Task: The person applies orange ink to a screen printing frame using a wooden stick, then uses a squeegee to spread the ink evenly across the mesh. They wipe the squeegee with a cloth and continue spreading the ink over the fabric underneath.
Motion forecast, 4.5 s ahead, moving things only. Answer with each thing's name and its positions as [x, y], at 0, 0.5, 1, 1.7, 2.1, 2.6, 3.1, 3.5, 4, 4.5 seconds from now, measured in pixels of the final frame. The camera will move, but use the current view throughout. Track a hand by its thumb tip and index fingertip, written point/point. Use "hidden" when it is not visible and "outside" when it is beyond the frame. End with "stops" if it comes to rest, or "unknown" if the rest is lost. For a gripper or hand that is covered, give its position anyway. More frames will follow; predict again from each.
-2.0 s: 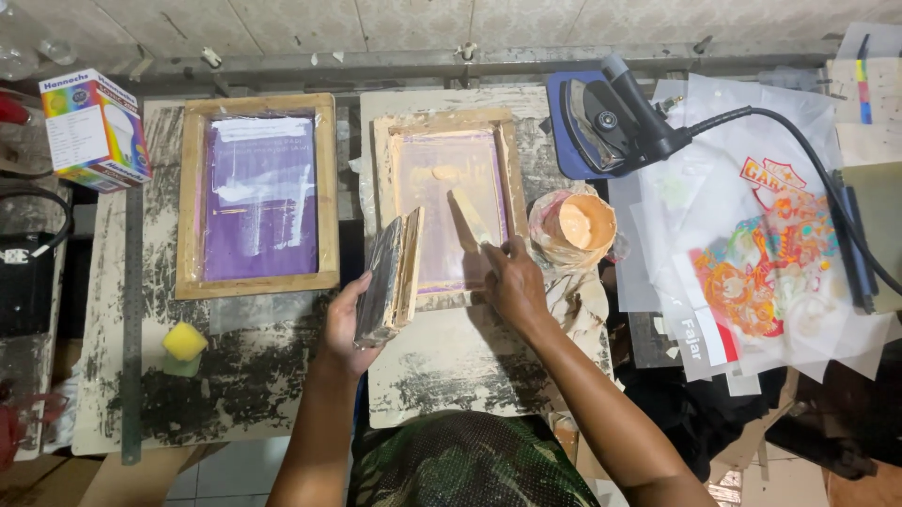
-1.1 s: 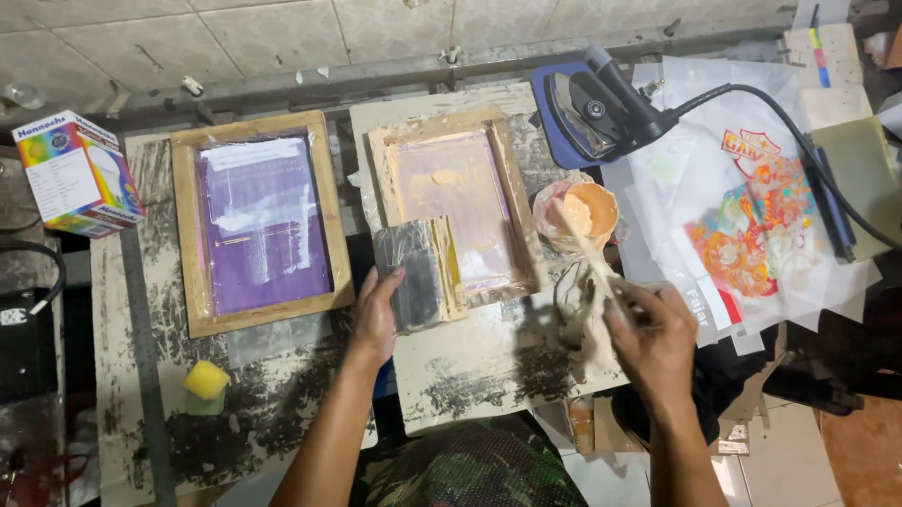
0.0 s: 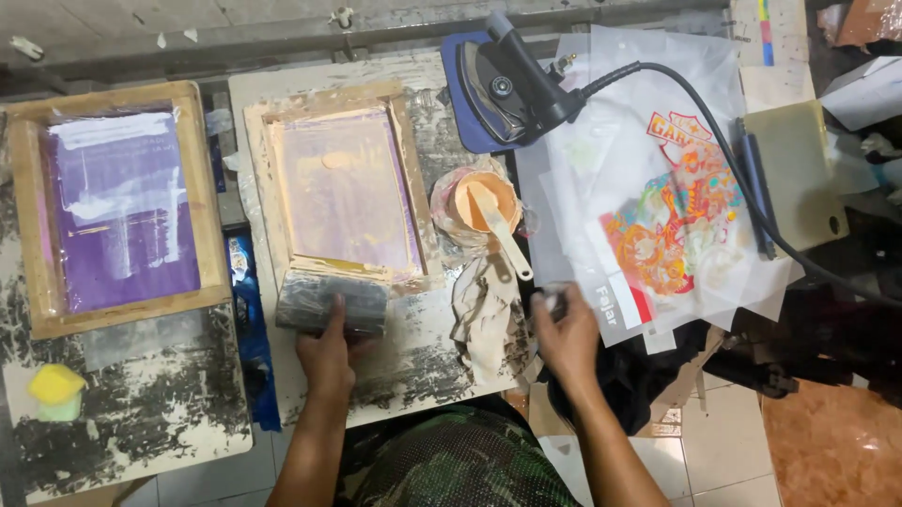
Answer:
dark wooden squeegee: [333, 299] [365, 276] [275, 317] stops
stained white cloth rag: [483, 317] [483, 303] [465, 383] [477, 336] [416, 342] [388, 297] [347, 238] [412, 383] [421, 390] [329, 376]
left hand: [340, 294]/[322, 307] [364, 289]/[377, 309] [465, 356]/[461, 315] [446, 344]/[480, 338] [391, 297]/[450, 300] [423, 323]/[449, 279] [368, 195]/[399, 194] [390, 414]/[437, 319] [395, 378]/[397, 375] [349, 403]/[364, 372]
right hand: [533, 295]/[542, 286] [468, 324]/[505, 287] [469, 328]/[456, 349] [472, 322]/[467, 317] [414, 332]/[421, 309] [407, 314]/[389, 252] [351, 396]/[349, 337] [425, 432]/[434, 399] [422, 450]/[422, 428] [496, 396]/[449, 371]

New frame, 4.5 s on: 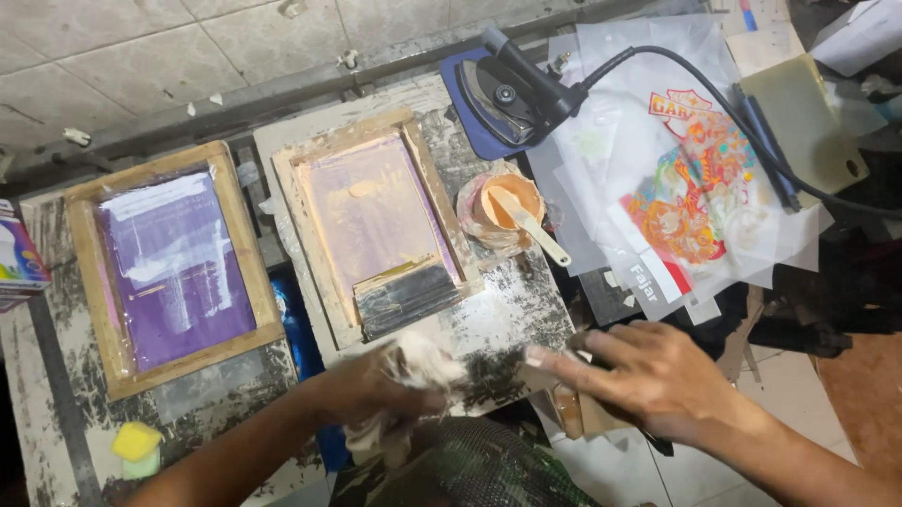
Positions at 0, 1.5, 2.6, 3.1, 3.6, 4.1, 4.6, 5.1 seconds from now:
stained white cloth rag: [409, 380] [459, 325] [506, 359] [443, 326] [456, 314] [471, 314] [473, 351] [529, 350]
left hand: [436, 401]/[440, 372] [476, 299]/[466, 295] [506, 333]/[501, 316] [479, 337]/[453, 296] [481, 346]/[464, 272] [505, 342]/[499, 311] [485, 319]/[521, 324] [515, 381]/[510, 336]
right hand: [577, 372]/[531, 353] [517, 383]/[523, 291] [515, 417]/[489, 337] [523, 392]/[504, 325] [525, 395]/[495, 370] [517, 414]/[489, 395] [510, 426]/[478, 416] [541, 345]/[537, 306]

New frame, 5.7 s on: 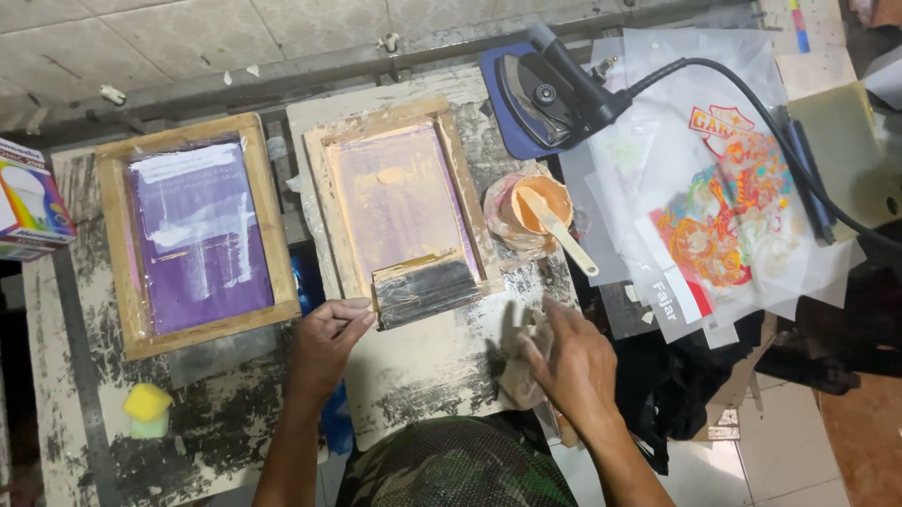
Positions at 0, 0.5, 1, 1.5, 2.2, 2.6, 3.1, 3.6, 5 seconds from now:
dark wooden squeegee: [424, 289] [400, 284] [359, 190] [361, 165] [363, 200] [365, 188] [363, 201] [364, 164] [367, 206]
left hand: [373, 315]/[367, 314] [331, 272]/[337, 268] [343, 269]/[352, 265] [351, 268]/[354, 266] [346, 267]/[352, 265] [346, 267]/[352, 265] [344, 264]/[351, 263] [344, 264]/[352, 265] [352, 265]/[355, 264]
right hand: [517, 348]/[537, 305] [432, 305]/[414, 289] [422, 214]/[413, 201] [397, 181]/[397, 182] [399, 205]/[400, 205] [401, 202]/[413, 208] [399, 208]/[398, 207] [405, 180]/[403, 180] [402, 220]/[417, 222]

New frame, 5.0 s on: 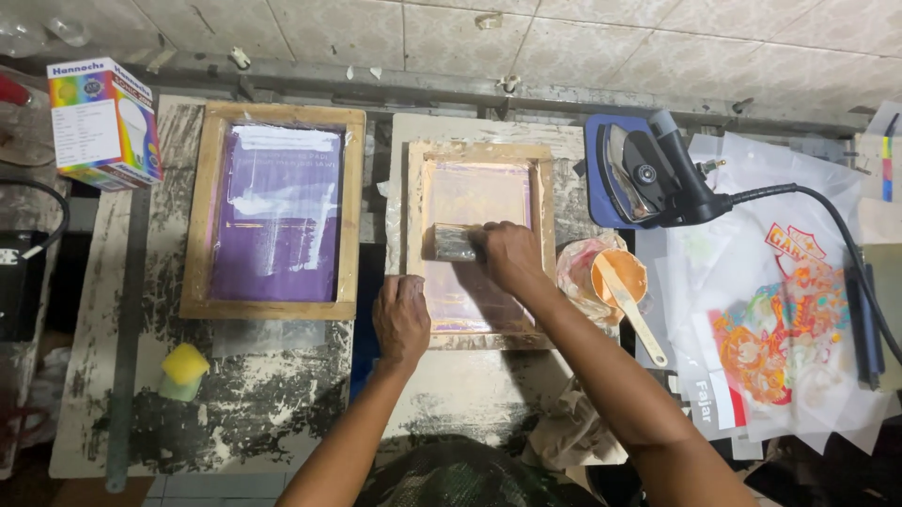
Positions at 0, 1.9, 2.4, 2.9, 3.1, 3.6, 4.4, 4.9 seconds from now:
dark wooden squeegee: [469, 242] [448, 186] [458, 244] [468, 242] [467, 202] [468, 261] [460, 203] [470, 203]
left hand: [420, 286]/[421, 285] [299, 234]/[325, 221] unknown
right hand: [474, 252]/[487, 257] [465, 185]/[469, 198] [468, 247]/[471, 249] [481, 244]/[482, 248] [478, 203]/[482, 213] [489, 263]/[490, 267] [482, 207]/[481, 201] [480, 226]/[481, 227]

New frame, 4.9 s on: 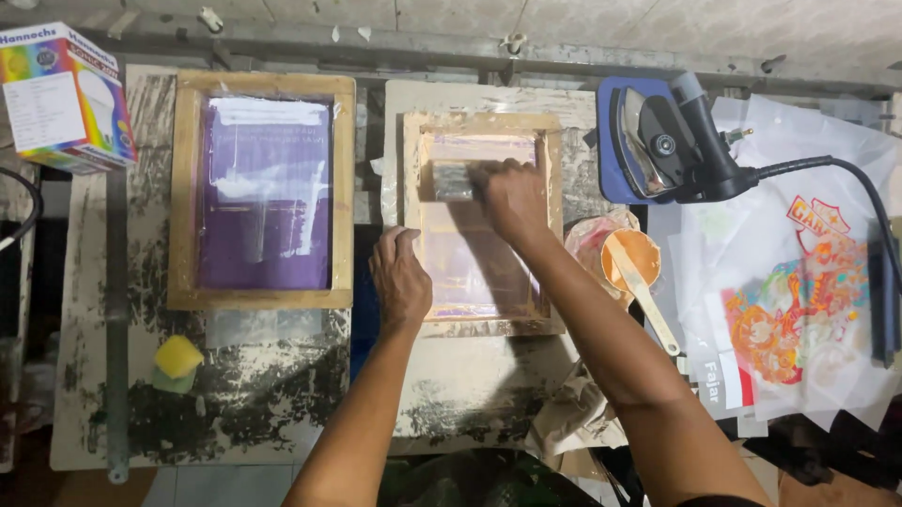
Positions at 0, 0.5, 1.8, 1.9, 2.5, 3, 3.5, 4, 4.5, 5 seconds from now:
dark wooden squeegee: [469, 180] [460, 170] [470, 242] [472, 230] [467, 163] [472, 217] [472, 181] [474, 242] [505, 229] [608, 214]
left hand: [408, 253]/[418, 238] [408, 252]/[418, 240] [411, 255]/[419, 240] [409, 254]/[419, 239] [409, 253]/[419, 240] [409, 251]/[418, 239] [409, 253]/[420, 240] [411, 251]/[420, 239] [428, 275]/[404, 248] [426, 290]/[400, 269]
right hand: [481, 205]/[482, 206] [476, 181]/[477, 177] [489, 247]/[492, 245] [488, 235]/[489, 231] [486, 174]/[488, 176] [488, 230]/[496, 224] [488, 198]/[493, 190] [492, 258]/[494, 247] [519, 262]/[516, 250] [601, 236]/[608, 213]

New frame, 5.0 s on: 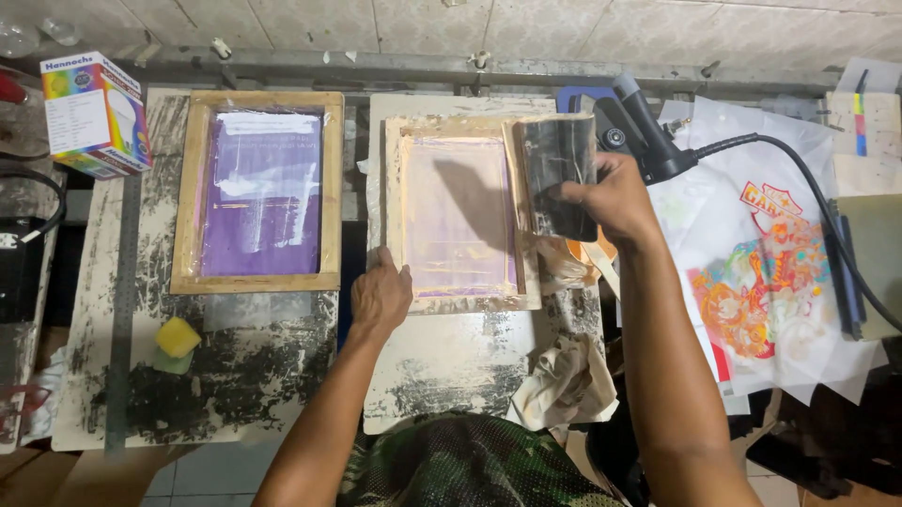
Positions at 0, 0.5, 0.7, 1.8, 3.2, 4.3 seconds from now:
dark wooden squeegee: [557, 177] [617, 146] [608, 147] [454, 190] [449, 152] [444, 144]
orange-inked screen printing frame: [459, 214] [462, 192] [462, 181] [459, 204] stops
left hand: [408, 270]/[385, 253] [403, 236]/[375, 212] [401, 228]/[375, 207] [388, 232]/[385, 216] stops
right hand: [553, 198]/[557, 177] [601, 177]/[611, 145] [597, 179]/[605, 147] [452, 199]/[445, 188] [466, 162]/[465, 165] [464, 150]/[466, 158]

